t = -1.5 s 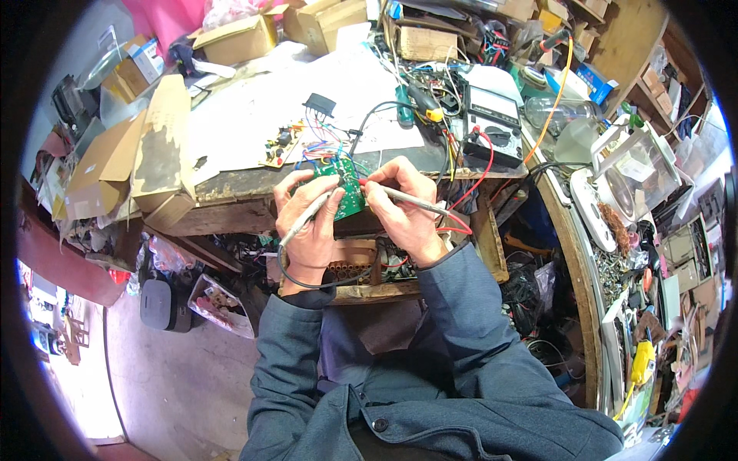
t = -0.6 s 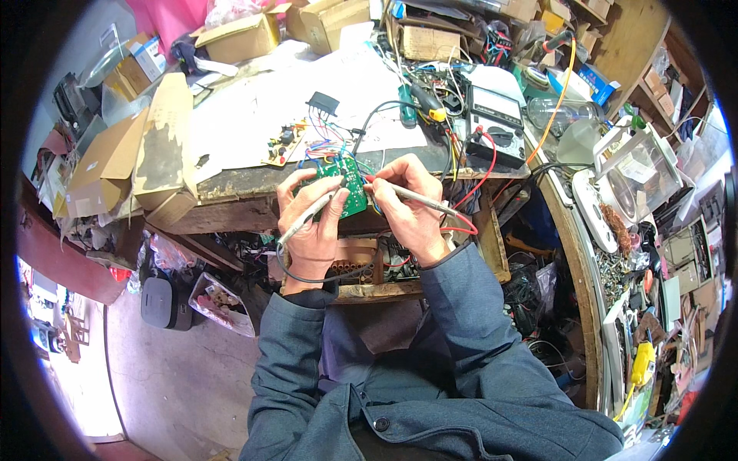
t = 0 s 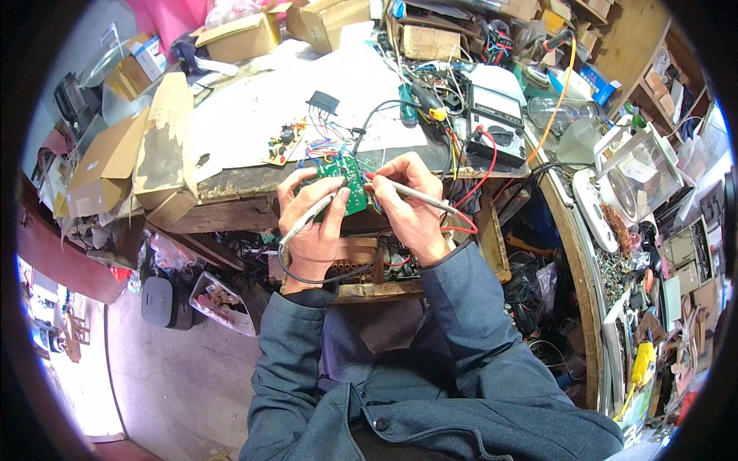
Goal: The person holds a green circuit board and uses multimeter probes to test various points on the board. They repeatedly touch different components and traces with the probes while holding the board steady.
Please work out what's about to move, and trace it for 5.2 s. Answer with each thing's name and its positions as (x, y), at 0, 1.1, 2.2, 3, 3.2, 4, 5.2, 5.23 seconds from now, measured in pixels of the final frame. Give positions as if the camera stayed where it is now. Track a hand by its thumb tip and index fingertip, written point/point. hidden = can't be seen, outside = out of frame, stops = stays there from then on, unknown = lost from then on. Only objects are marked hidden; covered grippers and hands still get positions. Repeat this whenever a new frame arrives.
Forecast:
grey multimeter probe with black lead: (309, 214) (309, 216) (298, 215) (287, 218) (286, 218) (290, 213) (277, 219) (276, 219)
left hand: (345, 192)/(340, 182) (343, 192)/(341, 182) (340, 192)/(337, 181) (325, 189)/(326, 181) (326, 189)/(327, 182) (333, 189)/(331, 187) (314, 189)/(311, 185) (313, 189)/(309, 186)
right hand: (375, 178)/(381, 177) (373, 179)/(377, 178) (374, 185)/(382, 185) (370, 187)/(378, 187) stops

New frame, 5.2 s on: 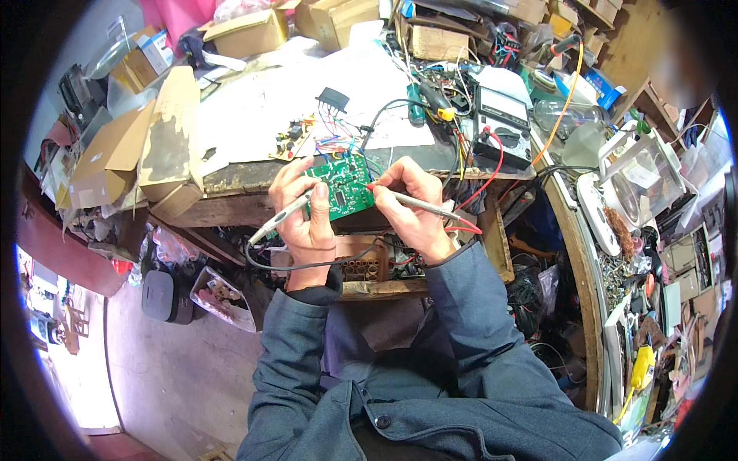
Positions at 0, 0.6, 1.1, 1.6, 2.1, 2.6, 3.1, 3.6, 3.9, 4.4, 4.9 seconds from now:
green circuit board: (344, 187) (343, 187) (342, 186) (341, 187) (342, 187) (340, 186) (335, 187) (333, 181) (335, 179) (331, 184) (329, 185)
grey multimeter probe with red tip and lead: (413, 202) (411, 202) (409, 204) (408, 205) (408, 205) (408, 206) (400, 211) (376, 212) (391, 190) (384, 184) (381, 189)
grey multimeter probe with black lead: (283, 214) (282, 217) (290, 213) (290, 214) (291, 214) (284, 219) (271, 221) (278, 215) (277, 214) (269, 221) (268, 220)
left hand: (320, 185)/(317, 182) (324, 192)/(320, 185) (336, 192)/(329, 182) (333, 192)/(329, 185) (333, 192)/(329, 185) (321, 189)/(314, 183) (303, 188)/(298, 180) (308, 182)/(305, 177) (304, 182)/(303, 177) (296, 187)/(294, 181) (297, 187)/(294, 181)
right hand: (376, 188)/(384, 188) (375, 189)/(383, 188) (372, 192)/(378, 191) (372, 192)/(378, 191) (370, 194)/(377, 191) (372, 192)/(378, 190) (363, 193)/(366, 178) (351, 213)/(346, 191) (354, 181)/(347, 166) (352, 178)/(354, 174) (346, 181)/(348, 177)

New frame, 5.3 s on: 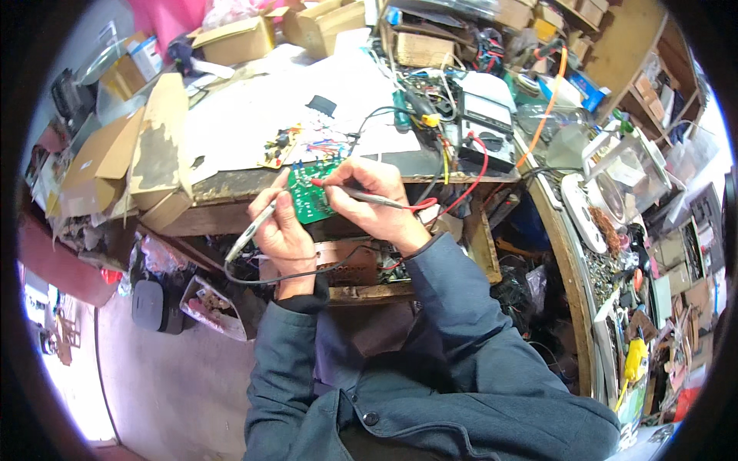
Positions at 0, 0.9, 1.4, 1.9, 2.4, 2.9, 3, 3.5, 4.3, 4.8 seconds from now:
grey multimeter probe with red tip and lead: (367, 197) (369, 198) (367, 198) (367, 199) (368, 199) (366, 201) (367, 199) (389, 193) (387, 194) (385, 201)
left hand: (283, 193)/(280, 187) (287, 192)/(283, 185) (285, 193)/(282, 186) (287, 193)/(284, 187) (288, 193)/(285, 187) (286, 194)/(283, 186) (287, 193)/(284, 187) (288, 194)/(284, 186) (299, 194)/(292, 185) (287, 194)/(285, 189)
right hand: (332, 189)/(332, 185) (335, 189)/(337, 185) (333, 192)/(335, 186) (332, 191)/(334, 188) (332, 192)/(333, 187) (332, 193)/(333, 189) (334, 190)/(335, 186) (351, 180)/(358, 177) (348, 182)/(358, 180) (345, 186)/(357, 185)

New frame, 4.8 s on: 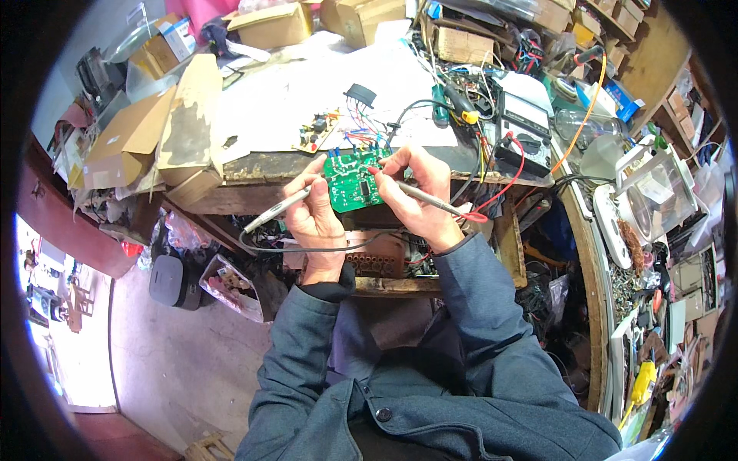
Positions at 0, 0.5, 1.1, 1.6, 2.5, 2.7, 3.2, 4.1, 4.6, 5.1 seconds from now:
grey multimeter probe with red tip and lead: (419, 194) (412, 195) (407, 196) (405, 195) (409, 196) (422, 190) (421, 191) (417, 193) (417, 177) (429, 156)
grey multimeter probe with black lead: (278, 209) (280, 205) (280, 206) (278, 209) (281, 210) (285, 208) (309, 208) (308, 210) (299, 211) (286, 207)
left hand: (320, 180)/(318, 175) (322, 178)/(321, 175) (322, 179)/(323, 176) (318, 179)/(319, 175) (321, 180)/(321, 175) (325, 180)/(322, 174) (350, 181)/(338, 172) (350, 182)/(342, 172) (337, 181)/(329, 169) (331, 181)/(329, 175)
right hand: (380, 176)/(392, 175) (372, 180)/(383, 181) (367, 180)/(377, 179) (367, 179)/(377, 180) (375, 176)/(385, 177) (385, 171)/(394, 172) (384, 172)/(393, 173) (379, 173)/(392, 173) (381, 165)/(386, 158) (390, 159)/(389, 164)

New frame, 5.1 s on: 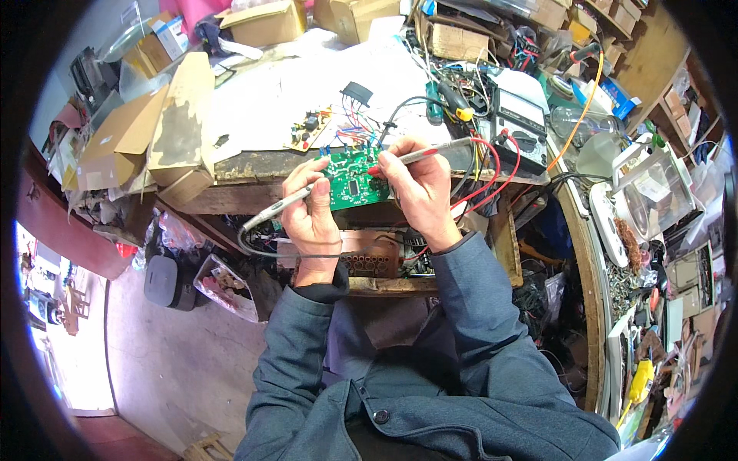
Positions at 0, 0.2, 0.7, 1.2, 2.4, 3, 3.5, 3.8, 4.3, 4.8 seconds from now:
green circuit board: (355, 177) (353, 178) (354, 179) (352, 180) (351, 149) stops
grey multimeter probe with red tip and lead: (421, 153) (412, 158) (408, 159) (408, 160) (407, 175) (432, 191) (419, 205) stops
grey multimeter probe with black lead: (277, 207) (274, 200) (278, 200) (277, 198) (284, 197) (287, 208) (297, 210) (297, 210) (293, 210) (269, 210)
left hand: (321, 180)/(319, 174) (320, 181)/(322, 177) (326, 179)/(325, 178) (326, 179)/(323, 177) (328, 170)/(324, 165) (333, 181)/(328, 172) (346, 185)/(338, 176) (346, 185)/(338, 176) (342, 183)/(336, 176) (313, 186)/(317, 175)
right hand: (381, 158)/(381, 162) (374, 162)/(376, 164) (371, 165)/(375, 163) (370, 165)/(375, 163) (386, 168)/(386, 153) (406, 170)/(401, 152) (390, 188)/(397, 184) (389, 189)/(395, 184) stops

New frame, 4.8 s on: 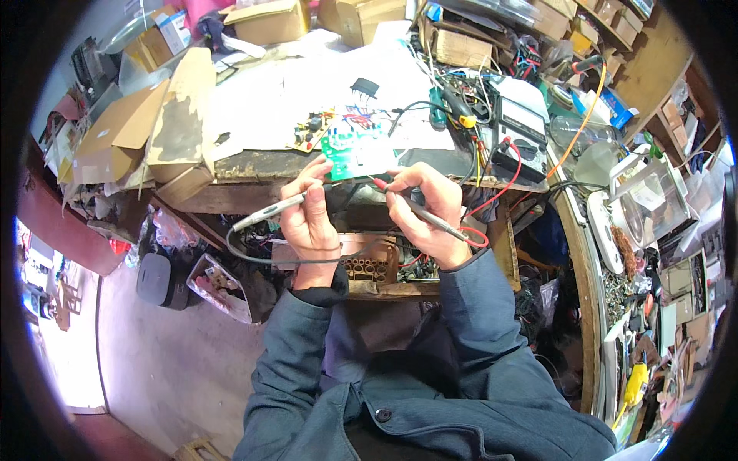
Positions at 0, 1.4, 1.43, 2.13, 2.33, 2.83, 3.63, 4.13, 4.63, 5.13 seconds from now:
grey multimeter probe with red tip and lead: (421, 212) (399, 205) (398, 205) (400, 203) (402, 204) (408, 211) (398, 214) (395, 213) (420, 213) (553, 136)
grey multimeter probe with black lead: (271, 211) (287, 205) (286, 205) (286, 208) (287, 207) (290, 205) (284, 206) (284, 205) (274, 206) (280, 195)
right hand: (389, 194)/(395, 188) (368, 204)/(370, 185) (368, 204)/(370, 185) (369, 202)/(375, 186) (368, 202)/(374, 185) (378, 201)/(385, 191) (371, 205)/(372, 198) (372, 205)/(376, 198) (388, 198)/(393, 194) (548, 129)/(545, 132)

